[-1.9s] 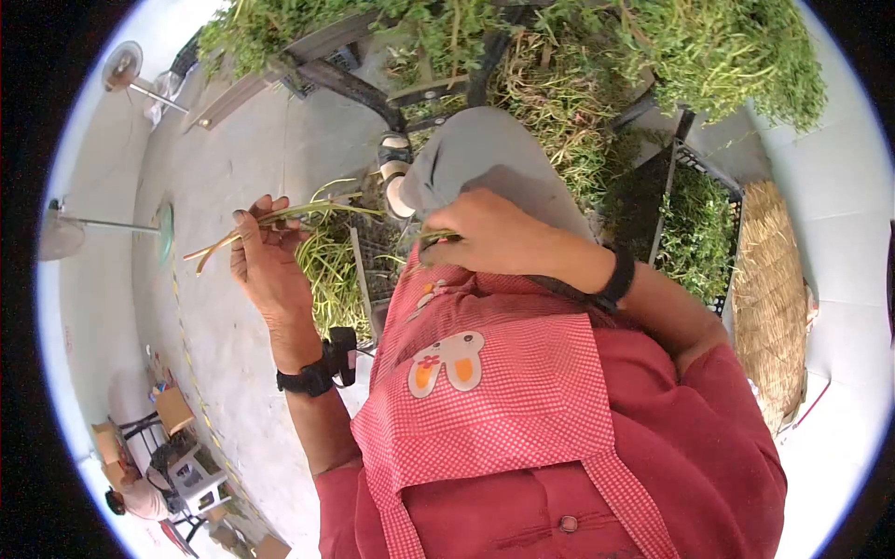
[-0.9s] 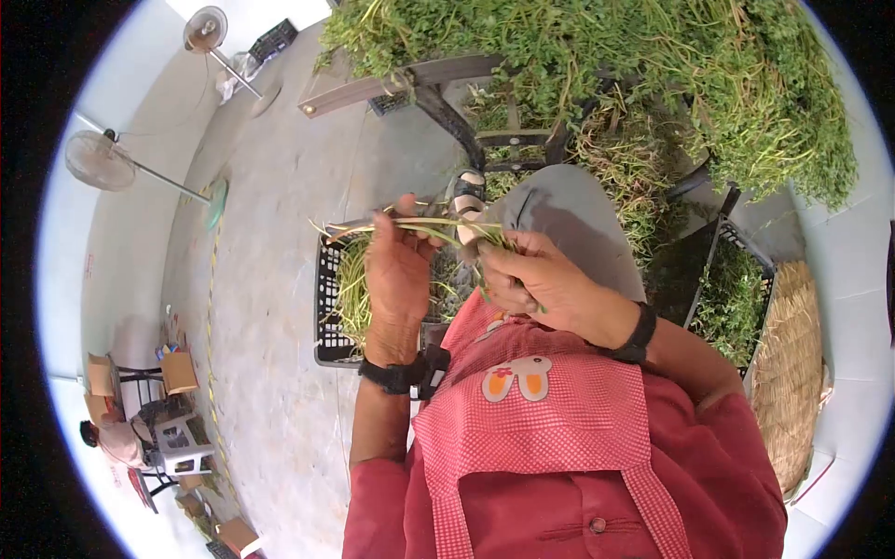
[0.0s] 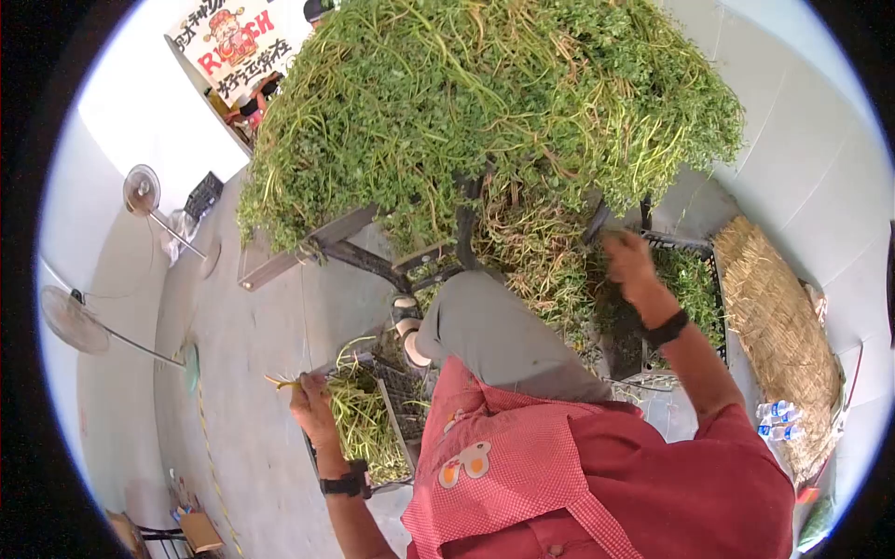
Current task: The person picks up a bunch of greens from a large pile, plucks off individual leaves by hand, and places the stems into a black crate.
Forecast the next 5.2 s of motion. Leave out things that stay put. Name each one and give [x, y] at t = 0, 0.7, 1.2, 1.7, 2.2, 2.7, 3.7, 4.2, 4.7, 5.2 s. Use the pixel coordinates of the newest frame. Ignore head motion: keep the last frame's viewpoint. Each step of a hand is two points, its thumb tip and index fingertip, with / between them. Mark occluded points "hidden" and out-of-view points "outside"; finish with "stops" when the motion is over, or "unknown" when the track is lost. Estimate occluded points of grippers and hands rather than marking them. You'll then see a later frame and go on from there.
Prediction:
bunch of long leafy green stems: hidden [489, 87] [489, 87] [496, 87] [554, 98] [548, 115] [515, 158] [469, 329] [506, 369] [473, 333]
left hand: [301, 376]/[318, 379] [380, 386]/[379, 383] [421, 384]/[429, 384] [432, 390]/[430, 393] [433, 388]/[434, 390] [429, 390]/[434, 392] [437, 379]/[443, 382] [392, 312]/[416, 293] [352, 335]/[373, 321] [439, 333]/[453, 326]
right hand: [605, 237]/[601, 239] [564, 140]/[563, 131] [535, 114]/[505, 106] [529, 101]/[521, 92] [598, 58]/[586, 62] [577, 99]/[566, 103] [534, 141]/[517, 151] [482, 320]/[509, 323] [530, 270]/[531, 290] [465, 290]/[450, 293]

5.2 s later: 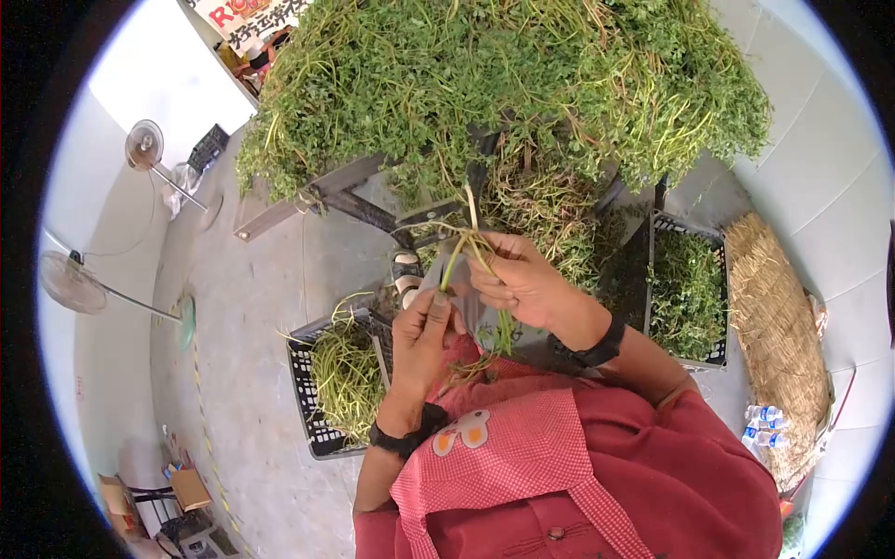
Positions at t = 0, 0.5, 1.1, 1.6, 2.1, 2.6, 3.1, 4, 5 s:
bunch of long leafy green stems: [478, 296] [481, 293] [466, 296] [451, 297] [455, 306] [464, 306] [464, 318] stops
left hand: [441, 293]/[457, 287] [447, 299]/[462, 295] [423, 289]/[434, 290] [467, 285]/[464, 283] [470, 291]/[478, 291] [471, 290]/[482, 299] [479, 294]/[488, 301] [463, 295]/[474, 295] [394, 262]/[413, 269]
right hand: [474, 248]/[457, 251] [467, 261]/[457, 257] [464, 273]/[466, 269] [462, 290]/[443, 249] [462, 278]/[463, 266] [484, 254]/[481, 252] [474, 259]/[474, 274] [476, 282]/[480, 270] [486, 343]/[477, 317]

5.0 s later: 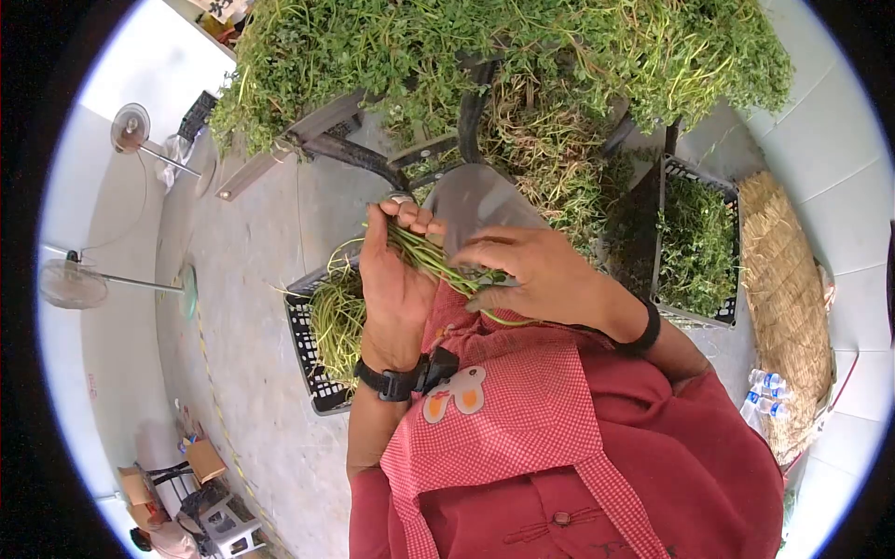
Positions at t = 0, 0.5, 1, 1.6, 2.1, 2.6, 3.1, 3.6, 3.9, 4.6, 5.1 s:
bunch of long leafy green stems: [447, 273] [466, 296] [458, 264] [467, 275] [473, 293] [468, 290] [478, 280] [476, 281] [490, 264] [485, 274] [483, 270]
left hand: [370, 205]/[391, 212] [388, 208]/[403, 236] [398, 202]/[423, 217] [407, 205]/[429, 229] [453, 204]/[472, 213] [403, 202]/[432, 218] [390, 197]/[422, 239] [403, 202]/[438, 238] [408, 198]/[444, 241] [421, 196]/[459, 237] [419, 200]/[456, 234]
right hand: [477, 295]/[466, 265] [528, 206]/[525, 203] [462, 265]/[458, 229] [465, 228]/[468, 230] [475, 199]/[482, 197] [650, 124]/[654, 120] [492, 253]/[483, 253] [479, 275]/[477, 271] [495, 244]/[486, 246] [484, 270]/[471, 249] [484, 263]/[486, 255]

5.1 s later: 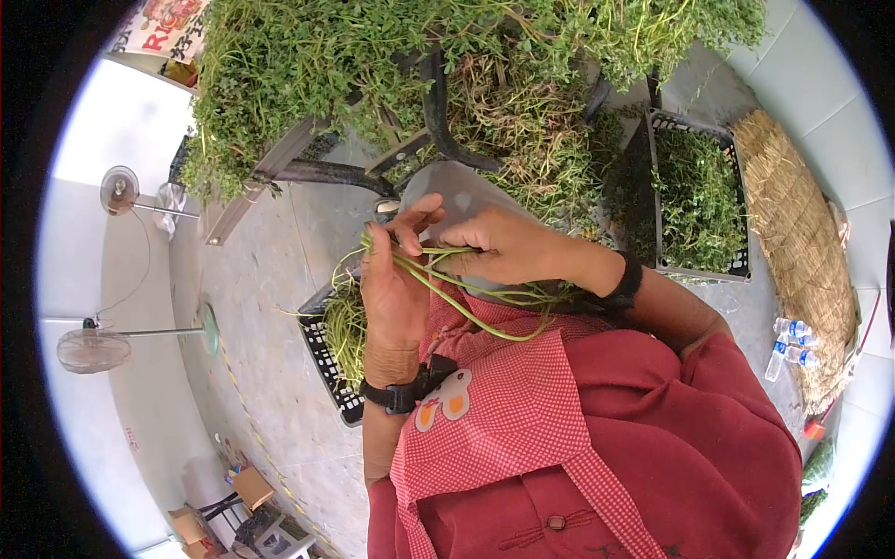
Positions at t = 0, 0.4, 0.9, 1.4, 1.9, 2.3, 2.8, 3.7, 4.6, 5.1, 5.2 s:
bunch of long leafy green stems: [447, 278] [448, 279] [457, 298] [430, 294] [431, 290] [435, 288] [435, 290] [441, 302] [440, 297] [438, 306] [432, 307]
left hand: [368, 223]/[411, 249] [391, 222]/[434, 224] [386, 224]/[428, 208] [316, 234]/[334, 261] [319, 224]/[334, 262] [332, 233]/[352, 251] [336, 239]/[352, 262] [316, 242]/[336, 276] [309, 246]/[335, 283] [313, 249]/[342, 289] [296, 256]/[327, 295]
right hand: [449, 270]/[453, 260] [457, 243]/[470, 252] [481, 173]/[492, 188] [709, 142]/[722, 130] [482, 272]/[479, 260] [469, 274]/[478, 262] [487, 280]/[470, 259] [508, 242]/[498, 234] [487, 249]/[486, 265] [485, 225]/[490, 224] [497, 187]/[495, 196]

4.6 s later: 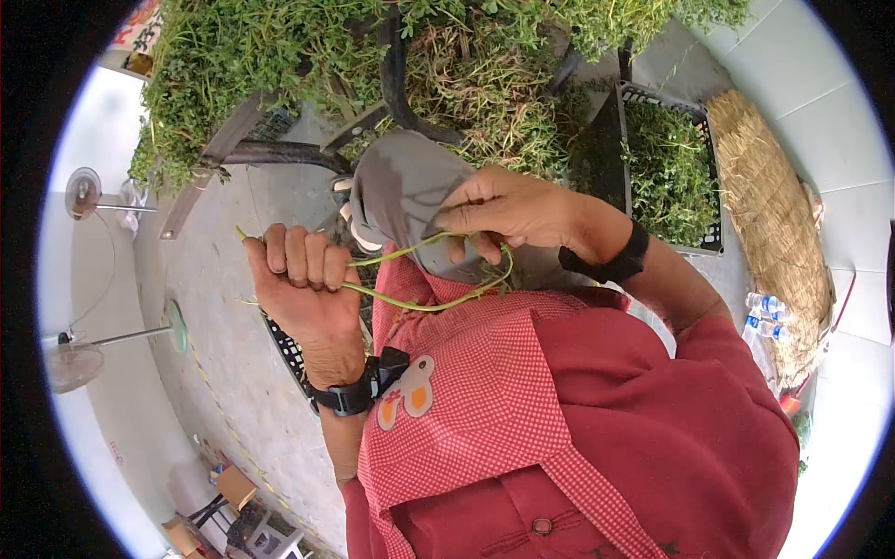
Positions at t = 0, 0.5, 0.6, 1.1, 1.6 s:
bunch of long leafy green stems: [394, 279] [392, 290] [386, 292] [379, 288] [379, 261]
left hand: [250, 232]/[279, 272] [254, 235]/[286, 278] [236, 244]/[271, 285] [252, 244]/[270, 276] [249, 252]/[269, 285]
right hand: [445, 223]/[445, 242] [443, 197]/[449, 196] [457, 156]/[455, 165] [472, 289]/[459, 286] [464, 253]/[471, 257]

